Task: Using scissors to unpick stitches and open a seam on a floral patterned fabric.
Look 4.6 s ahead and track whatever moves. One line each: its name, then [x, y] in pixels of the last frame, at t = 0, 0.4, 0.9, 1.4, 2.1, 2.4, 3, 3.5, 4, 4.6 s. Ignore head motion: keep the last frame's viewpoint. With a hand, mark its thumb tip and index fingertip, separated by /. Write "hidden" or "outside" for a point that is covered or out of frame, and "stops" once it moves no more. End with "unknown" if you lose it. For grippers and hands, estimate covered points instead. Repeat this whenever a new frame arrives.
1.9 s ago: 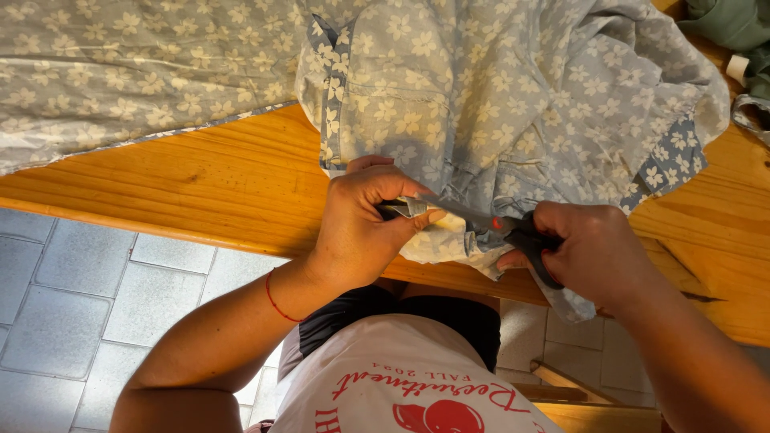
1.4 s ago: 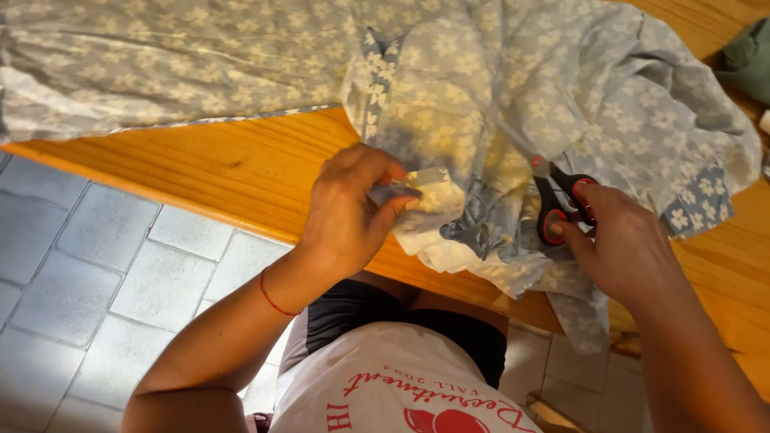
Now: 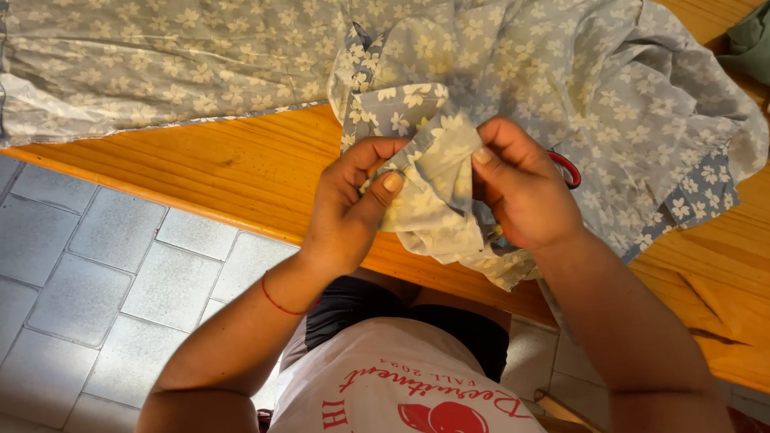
scissors with black and red handles: [561, 167] [561, 167] [561, 167] [561, 167] [561, 167] [561, 167] [561, 167] [561, 167] [550, 142] [538, 111]
blue-grey floral fabric garment: [487, 120] [488, 118] [478, 111] [477, 112] [474, 115] [473, 110] [473, 114] [472, 111] [481, 114] [466, 116]
left hand: [397, 171]/[411, 146] [428, 259]/[430, 243] [409, 218]/[413, 247] [380, 171]/[373, 153] [407, 189]/[413, 180] [395, 186]/[414, 190] [409, 181]/[407, 199] [417, 182]/[418, 188] [418, 185]/[419, 187] [417, 188]/[426, 186]
right hand: [475, 156]/[464, 155] [485, 123]/[484, 129] [425, 202]/[441, 164] [431, 174]/[434, 176] [425, 184]/[428, 190] [436, 172]/[440, 180] [439, 175]/[450, 178] [440, 173]/[444, 176] [501, 144]/[490, 137] [550, 129]/[536, 105]

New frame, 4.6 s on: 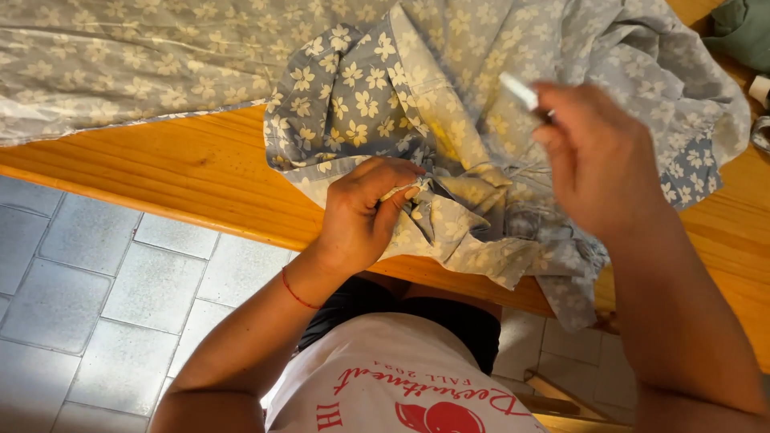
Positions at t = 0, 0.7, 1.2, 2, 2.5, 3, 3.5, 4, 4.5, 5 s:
scissors with black and red handles: [535, 105] [580, 175] [583, 175] [585, 180] [465, 178] [477, 175] [495, 177] [593, 205] [559, 220] [561, 221]
left hand: [408, 186]/[417, 184] [393, 186]/[415, 182] [383, 194]/[418, 184] [395, 192]/[418, 190] [409, 198]/[420, 200] [405, 189]/[409, 196] [422, 190]/[415, 178] [403, 179]/[401, 181] [402, 182]/[401, 186] [406, 185]/[405, 186]
right hand: [545, 121]/[529, 95] [470, 179]/[471, 197] [449, 190]/[481, 200] [466, 188]/[461, 195] [431, 198]/[413, 161] [434, 185]/[449, 192] [441, 174]/[443, 172] [491, 182]/[441, 158] [436, 186]/[444, 193] [434, 186]/[442, 191]

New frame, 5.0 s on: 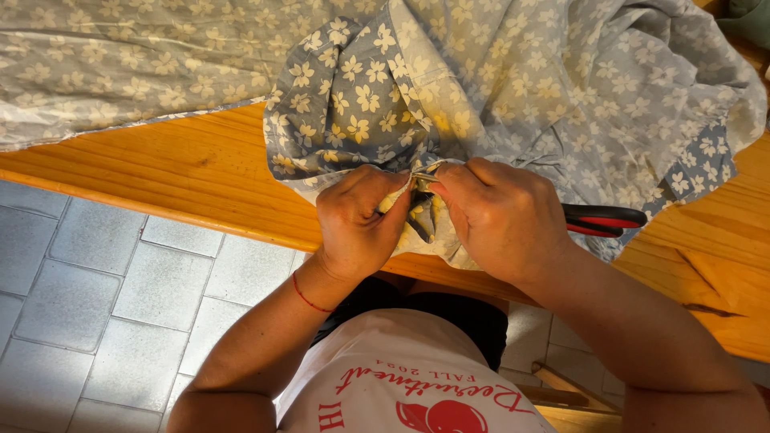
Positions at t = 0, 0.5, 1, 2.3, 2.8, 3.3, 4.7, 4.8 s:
scissors with black and red handles: [571, 215] [575, 209] [550, 183] [505, 159] [541, 157] [546, 171] [487, 165] [518, 174]
left hand: [410, 182]/[409, 183] [412, 190]/[416, 186] [411, 188]/[413, 181] [417, 182]/[417, 180] [420, 188]/[420, 194] [410, 186]/[420, 194] [429, 177]/[436, 175] [428, 178]/[438, 180]
right hand: [439, 182]/[447, 187] [474, 178]/[448, 174] [434, 176]/[443, 181] [428, 170]/[434, 171] [431, 181]/[437, 184] [453, 187]/[450, 194] [442, 166]/[444, 168] [442, 168]/[446, 167]

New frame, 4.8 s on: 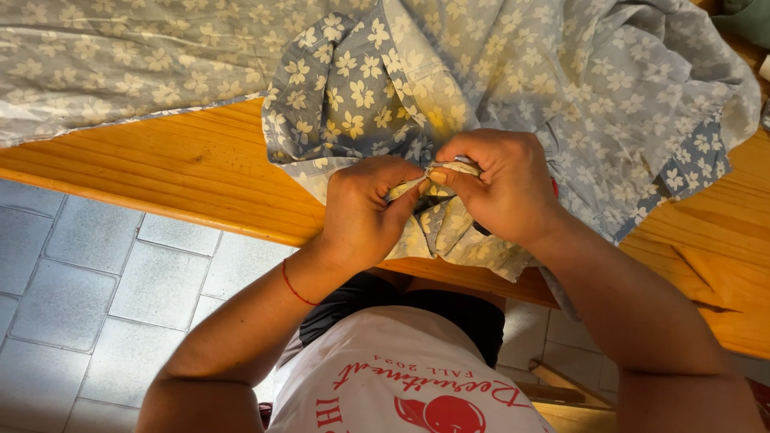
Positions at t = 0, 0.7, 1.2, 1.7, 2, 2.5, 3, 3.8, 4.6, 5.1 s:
scissors with black and red handles: [511, 172] [522, 156] [570, 158] [570, 185] [572, 199] [573, 202] [573, 195] [552, 168] [505, 166] [476, 165]
left hand: [422, 176]/[432, 178] [417, 174]/[419, 179] [407, 176]/[415, 171] [396, 188]/[422, 176] [392, 191]/[423, 180] [407, 179]/[424, 181] [407, 181]/[424, 187] [423, 181]/[421, 190] [417, 171]/[417, 175] [426, 177]/[427, 177]
right hand: [436, 166]/[440, 165] [449, 185]/[438, 133] [467, 172]/[438, 143] [450, 176]/[456, 191] [443, 187]/[450, 194] [453, 189]/[450, 192] [462, 184]/[454, 193] [451, 174]/[459, 190] [453, 167]/[460, 172] [430, 171]/[431, 172]

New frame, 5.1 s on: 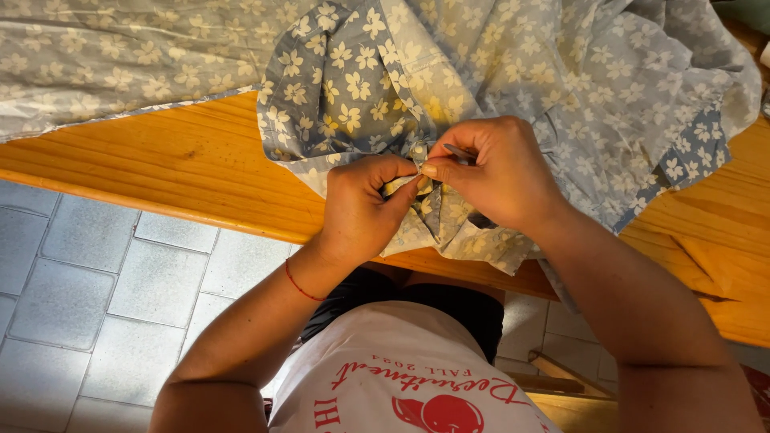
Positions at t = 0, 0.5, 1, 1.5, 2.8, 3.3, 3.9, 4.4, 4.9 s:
scissors with black and red handles: [475, 159] [532, 179] [468, 163] [521, 174] [563, 176] [556, 189] [547, 206] [533, 190] [520, 173]
left hand: [424, 172]/[425, 171] [420, 171]/[418, 180] [417, 163]/[415, 161] [423, 166]/[424, 168] [415, 162]/[411, 160] [419, 178]/[431, 166] [394, 181]/[391, 190] [413, 196]/[425, 186] [425, 167]/[426, 174]
right hand: [428, 165]/[429, 165] [432, 151]/[437, 164] [427, 160]/[436, 155] [427, 151]/[440, 157] [492, 183]/[470, 101] [454, 167]/[398, 122] [430, 200]/[434, 207] [447, 164]/[444, 167] [447, 162]/[468, 160]

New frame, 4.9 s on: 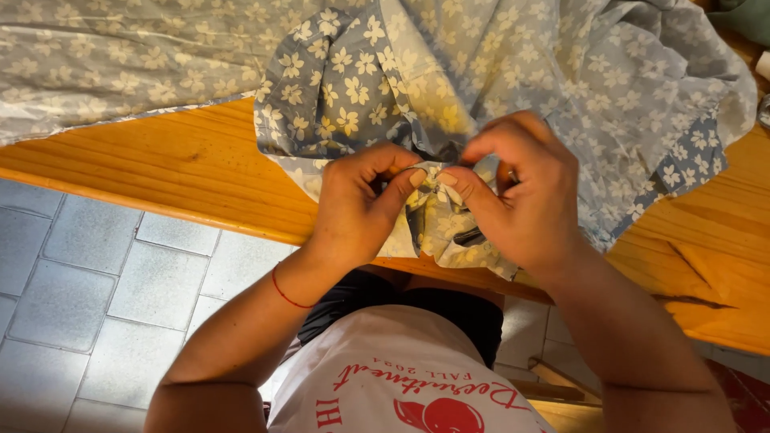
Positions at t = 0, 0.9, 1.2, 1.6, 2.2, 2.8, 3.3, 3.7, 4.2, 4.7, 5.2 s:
scissors with black and red handles: [515, 177] [487, 188] [481, 188] [476, 192] [484, 187] [468, 190] [523, 199] [528, 199] [528, 184] [545, 149] [485, 193]
left hand: [423, 171]/[424, 177] [415, 177]/[429, 165] [422, 180]/[430, 168] [418, 174]/[422, 175] [435, 195]/[425, 169] [416, 177]/[417, 180] [408, 177]/[409, 183] [428, 174]/[439, 171] [410, 172]/[423, 164] [419, 193]/[428, 174] [369, 183]/[429, 150]
right hand: [444, 165]/[465, 164] [440, 179]/[453, 186] [446, 179]/[453, 186] [455, 180]/[444, 191] [450, 185]/[453, 192] [422, 189]/[449, 198] [430, 187]/[439, 209] [435, 182]/[445, 201] [437, 186]/[445, 207] [436, 186]/[429, 158] [435, 186]/[426, 169]

